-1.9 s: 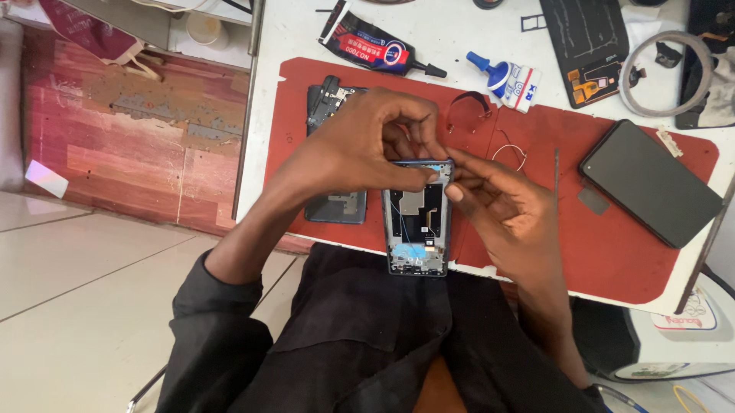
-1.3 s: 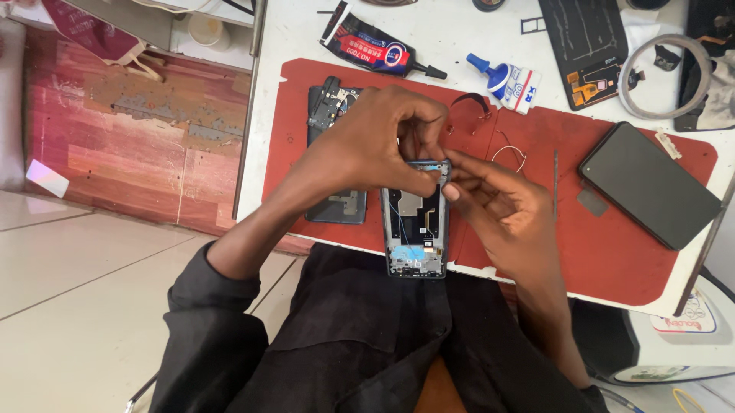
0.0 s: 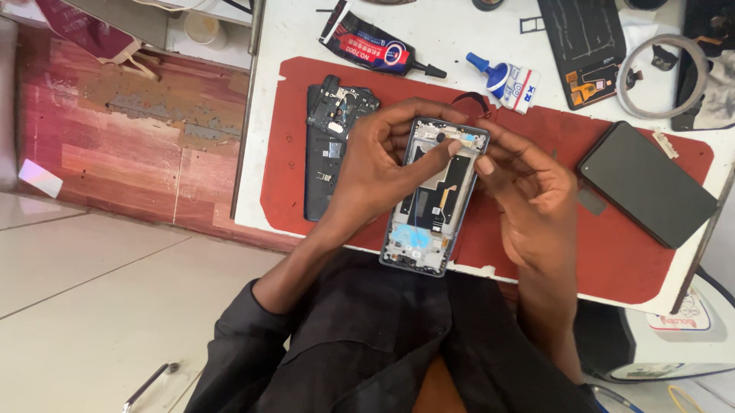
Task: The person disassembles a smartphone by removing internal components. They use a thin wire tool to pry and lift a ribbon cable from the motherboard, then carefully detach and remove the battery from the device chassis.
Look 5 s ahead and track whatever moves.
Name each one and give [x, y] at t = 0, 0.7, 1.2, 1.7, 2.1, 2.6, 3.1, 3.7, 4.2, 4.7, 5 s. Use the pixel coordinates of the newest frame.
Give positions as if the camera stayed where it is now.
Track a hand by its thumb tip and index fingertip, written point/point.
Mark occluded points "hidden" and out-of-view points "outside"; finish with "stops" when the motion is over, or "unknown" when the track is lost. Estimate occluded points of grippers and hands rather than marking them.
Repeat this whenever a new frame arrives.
opened blue smartphone chassis: [434, 197] [461, 156] [444, 145] [471, 162] [477, 154] [471, 157] [486, 153] [505, 139] [494, 141] [485, 145] [492, 142]
left hand: [456, 149]/[459, 119] [444, 139]/[451, 82] [383, 126]/[424, 85] [424, 115]/[444, 90] [441, 112]/[446, 94] [444, 127]/[440, 101] [443, 164]/[450, 88] [437, 170]/[452, 101] [437, 147]/[443, 111] [436, 159]/[436, 118] [432, 164]/[436, 108]
right hand: [482, 164]/[486, 126] [555, 138]/[568, 96] [473, 172]/[487, 155] [482, 185]/[502, 140] [473, 186]/[508, 143] [465, 191]/[499, 148] [479, 183]/[515, 140] [502, 173]/[545, 133] [491, 174]/[533, 126] [474, 176]/[514, 132] [480, 174]/[522, 131]

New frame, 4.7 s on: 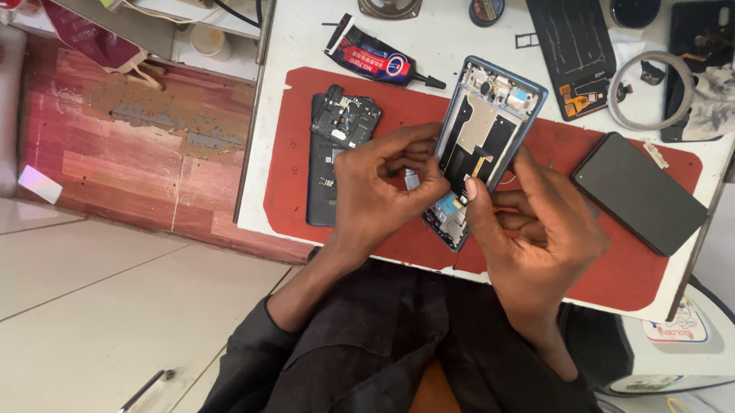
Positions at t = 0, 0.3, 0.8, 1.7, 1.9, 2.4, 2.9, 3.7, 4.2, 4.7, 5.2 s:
opened blue smartphone chassis: [483, 150] [490, 147] [480, 147] [474, 149] [475, 149] [488, 143] [495, 139] [484, 143] [482, 144] [496, 140] [431, 162]
left hand: [436, 164]/[436, 125] [433, 168]/[436, 115] [435, 150]/[436, 122] [436, 150]/[433, 126] [435, 149]/[434, 127] [435, 162]/[443, 111] [434, 164]/[436, 115] [436, 153]/[434, 127] [438, 145]/[435, 129] [437, 152]/[446, 122] [380, 120]/[430, 108]
right hand: [473, 180]/[510, 138] [479, 178]/[518, 136] [469, 178]/[508, 139] [464, 183]/[501, 141] [463, 182]/[499, 143] [475, 176]/[518, 138] [485, 174]/[526, 136] [473, 174]/[515, 135] [473, 174]/[517, 134] [509, 156]/[542, 116] [464, 177]/[477, 127]

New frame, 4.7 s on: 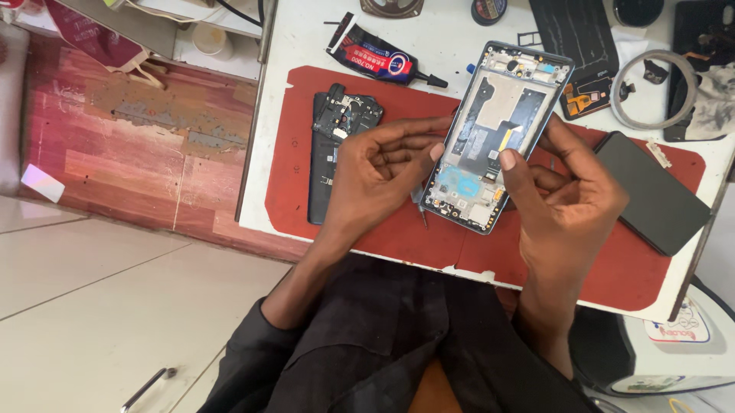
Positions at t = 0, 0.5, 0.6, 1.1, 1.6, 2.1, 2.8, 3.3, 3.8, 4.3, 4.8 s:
opened blue smartphone chassis: [496, 138] [431, 160] [419, 152] [404, 134] [403, 142] [426, 153] [410, 143] [404, 143] [401, 143] [397, 142] [448, 163]
thin black antenna wire: hidden hidden hidden [525, 217] hidden hidden [469, 158] [460, 165] [473, 164] [493, 184] hidden
left hand: [437, 150]/[446, 121] [380, 119]/[430, 106] [369, 113]/[430, 101] [356, 103]/[384, 54] [400, 123]/[360, 50] [459, 156]/[472, 134] [449, 147]/[452, 139] [430, 129]/[437, 124] [399, 118]/[437, 132] [371, 111]/[421, 151] [481, 198]/[499, 150]
right hand: [510, 153]/[542, 114] [465, 174]/[477, 125] [494, 170]/[502, 129] [525, 182]/[538, 179] [564, 177]/[570, 175] [552, 155]/[547, 152] [488, 170]/[483, 159] [476, 179]/[481, 155] [510, 175]/[509, 163] [532, 164]/[544, 150] [518, 182]/[534, 158]

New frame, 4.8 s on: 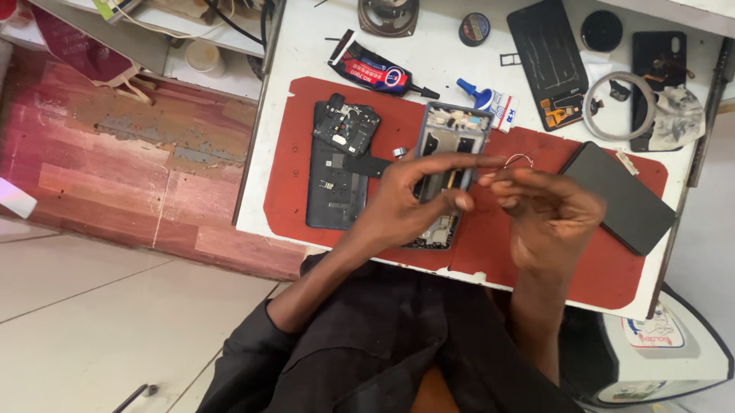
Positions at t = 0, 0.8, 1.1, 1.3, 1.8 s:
opened blue smartphone chassis: [446, 176] [460, 148] [464, 149] [449, 141] [446, 140]
narrow dark flat strip: hidden [519, 180] [524, 194] [507, 192] [507, 188]
left hand: [477, 207]/[490, 164] [504, 185]/[503, 168] [509, 187]/[506, 175] [490, 174]/[483, 164] [492, 166]/[482, 144]
right hand: [507, 194]/[520, 172] [533, 198]/[542, 172] [549, 194]/[555, 172] [573, 194]/[582, 172] [575, 206]/[584, 191]

